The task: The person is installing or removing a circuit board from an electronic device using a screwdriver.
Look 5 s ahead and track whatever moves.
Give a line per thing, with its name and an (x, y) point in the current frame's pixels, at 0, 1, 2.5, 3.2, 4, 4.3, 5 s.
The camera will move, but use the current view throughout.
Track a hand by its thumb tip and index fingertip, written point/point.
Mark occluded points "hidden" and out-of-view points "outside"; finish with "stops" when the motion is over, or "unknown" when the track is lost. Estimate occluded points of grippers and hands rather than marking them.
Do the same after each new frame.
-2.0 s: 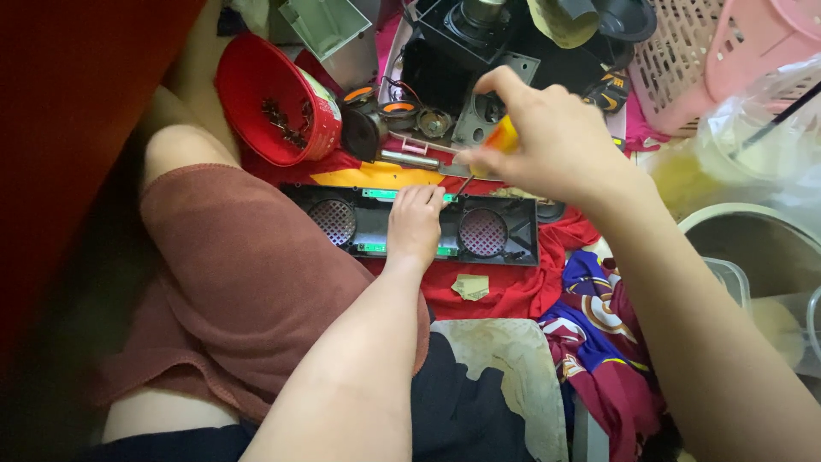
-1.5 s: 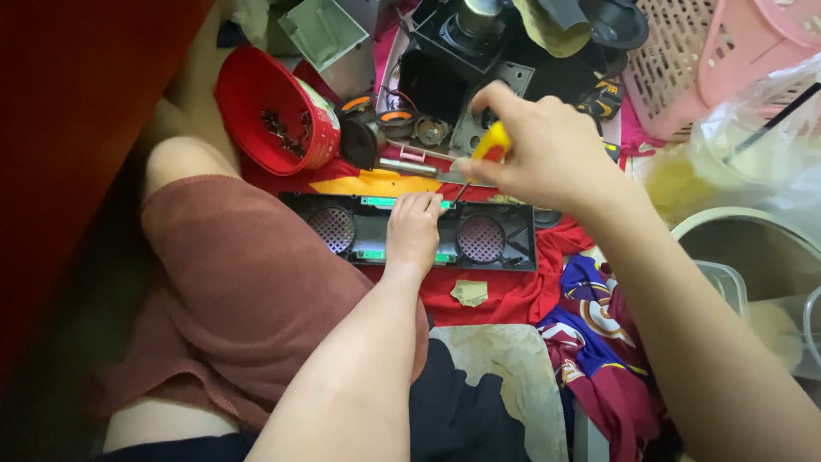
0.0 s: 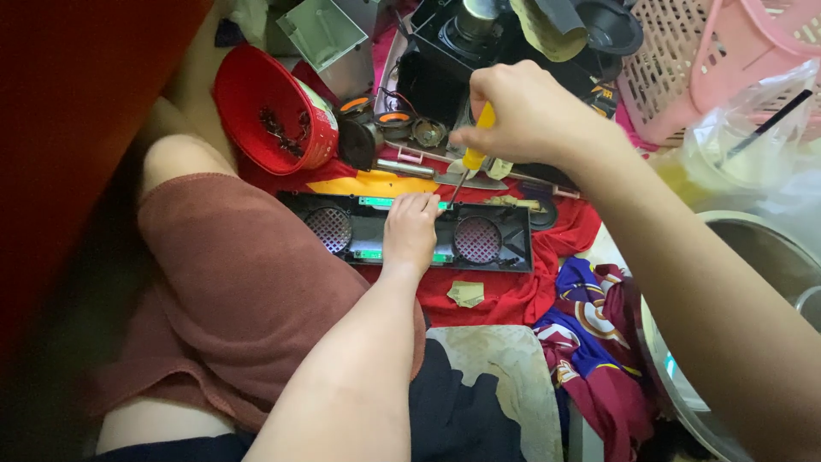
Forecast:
yellow and red screwdriver: (475, 151) (454, 152) (482, 157) (523, 143) (508, 237) (495, 235) (488, 234)
left hand: (438, 213)/(436, 197) (441, 217)/(433, 193) (445, 218)/(435, 195) (441, 222)/(434, 199) (362, 212)/(359, 213) (374, 210)/(372, 211) (377, 211)/(374, 213)
right hand: (463, 139)/(489, 109) (452, 169)/(469, 140) (488, 150)/(496, 133) (548, 111)/(561, 131) (538, 218)/(536, 237) (512, 214)/(517, 230) (505, 212)/(510, 226)

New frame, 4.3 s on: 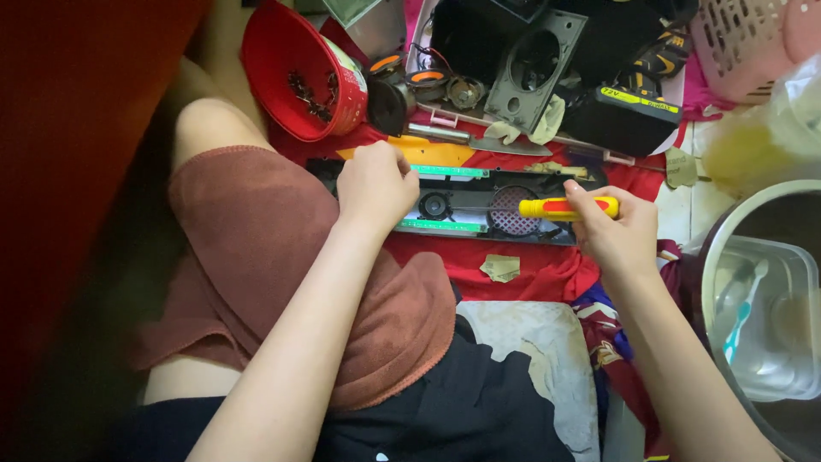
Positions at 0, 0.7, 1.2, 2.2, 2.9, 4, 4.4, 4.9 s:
yellow and red screwdriver: (544, 208) (536, 206) (547, 207) (619, 201) (616, 204) stops
left hand: (409, 176)/(408, 176) (412, 177)/(410, 178) (420, 182)/(419, 183) (463, 198)/(466, 194) (468, 197)/(467, 196) (464, 206)/(471, 203) (467, 196)/(466, 198) (470, 203)/(471, 197)
right hand: (567, 185)/(571, 202) (558, 181)/(563, 198) (571, 182)/(578, 196) (671, 180)/(671, 202) (668, 183)/(660, 205) stops

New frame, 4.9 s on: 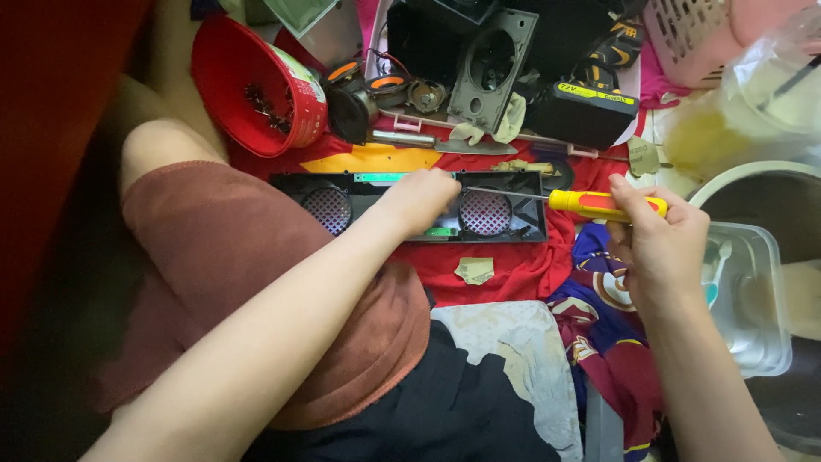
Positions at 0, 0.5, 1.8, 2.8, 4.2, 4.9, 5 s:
yellow and red screwdriver: (575, 201) (554, 201) (529, 183) (554, 169) (446, 101) (439, 96) (435, 94)
left hand: (442, 207)/(443, 202) (386, 157)/(376, 155) (385, 146)/(379, 192) (385, 149)/(413, 189) (364, 168)/(359, 153) stops
right hand: (620, 178)/(617, 200) (595, 178)/(597, 198) (578, 169)/(563, 170) (563, 149)/(550, 147) (412, 84)/(432, 86) (403, 90)/(424, 87) (401, 88)/(421, 89)

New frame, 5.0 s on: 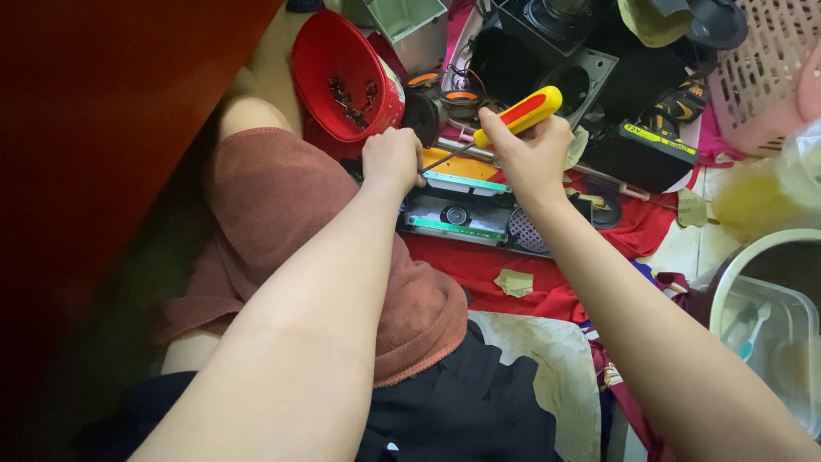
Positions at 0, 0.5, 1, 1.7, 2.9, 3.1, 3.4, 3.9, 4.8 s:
yellow and red screwdriver: (503, 124) (501, 122) (499, 121) (552, 141) (518, 205) (513, 215) stops
left hand: (419, 179)/(419, 167) (419, 181)/(419, 167) (421, 182)/(419, 165) (422, 183)/(420, 171) (425, 156)/(428, 161) (424, 153)/(428, 160) (416, 150)/(425, 157) (411, 170)/(422, 180) (419, 171)/(409, 163)
right hand: (486, 113)/(501, 117) (481, 109)/(498, 112) (482, 108)/(498, 109) (540, 125)/(553, 136) (442, 158)/(442, 150) (441, 153)/(441, 144) (446, 139)/(453, 140) (448, 133)/(459, 137) (430, 174)/(428, 168)

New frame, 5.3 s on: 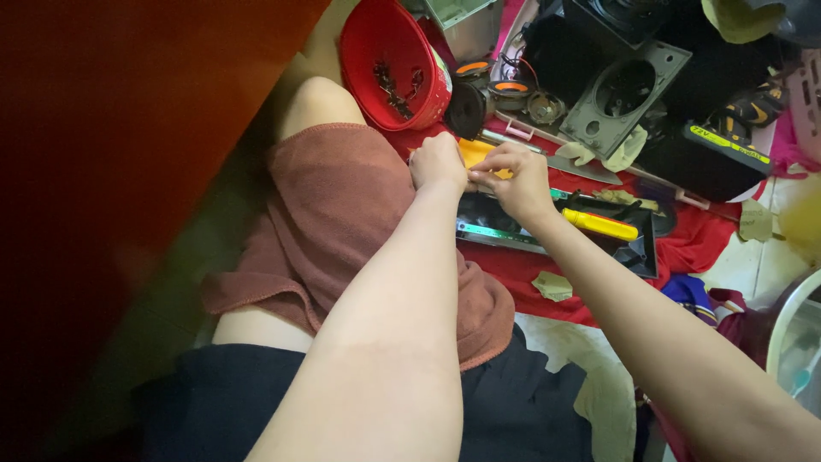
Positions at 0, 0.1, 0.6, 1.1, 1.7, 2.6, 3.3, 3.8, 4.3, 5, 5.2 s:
yellow and red screwdriver: (580, 221) (580, 221) (580, 221) (580, 221) (580, 221) (583, 224) (589, 203) (633, 199) (602, 145) (556, 189) (553, 188)
left hand: (463, 167)/(452, 156) (462, 168)/(451, 157) (462, 171)/(452, 161) (462, 171)/(450, 155) (457, 164)/(453, 152) (476, 145)/(477, 119) (552, 163)/(527, 180) (555, 207)/(553, 215) (473, 180)/(477, 178) (491, 186)/(476, 171) (491, 187)/(478, 171)
right hand: (473, 173)/(473, 166) (473, 175)/(471, 167) (471, 177)/(468, 171) (475, 183)/(472, 168) (555, 188)/(561, 164) (597, 241)/(602, 220) (592, 218)/(595, 195) (578, 186)/(570, 195) (553, 125)/(559, 130) (514, 166)/(522, 162) (510, 167)/(519, 164)

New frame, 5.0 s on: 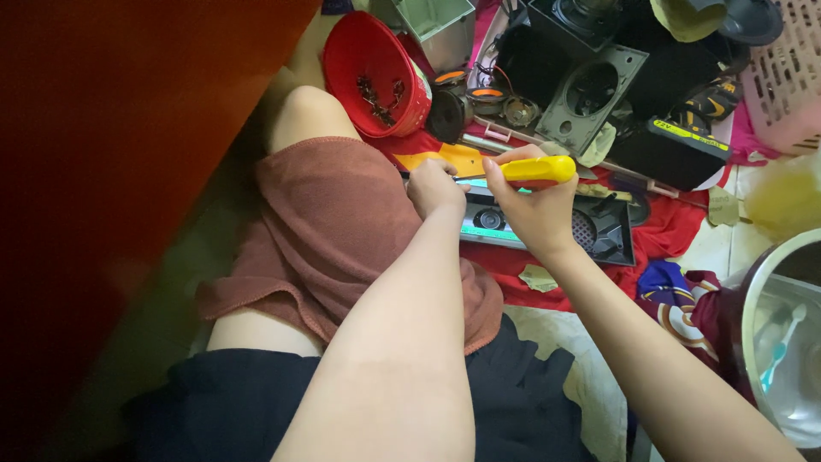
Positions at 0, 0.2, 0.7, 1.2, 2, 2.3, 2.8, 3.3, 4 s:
yellow and red screwdriver: (521, 171) (518, 170) (511, 160) (490, 99) (486, 99) (487, 118) (485, 118) (495, 111) (471, 132)
left hand: (467, 186)/(452, 171) (467, 186)/(454, 172) (468, 193)/(457, 178) (474, 190)/(459, 176) (478, 151)/(470, 153) (500, 139)/(471, 130) (487, 147)/(475, 146) (502, 186)/(433, 140) (489, 193)/(436, 175)
right hand: (486, 161)/(493, 158) (483, 163)/(490, 159) (476, 157)/(487, 154) (470, 116)/(484, 105) (482, 84)/(485, 70) (463, 85)/(509, 79) (464, 109)/(491, 89) (493, 108)/(494, 97) (467, 153)/(458, 123)

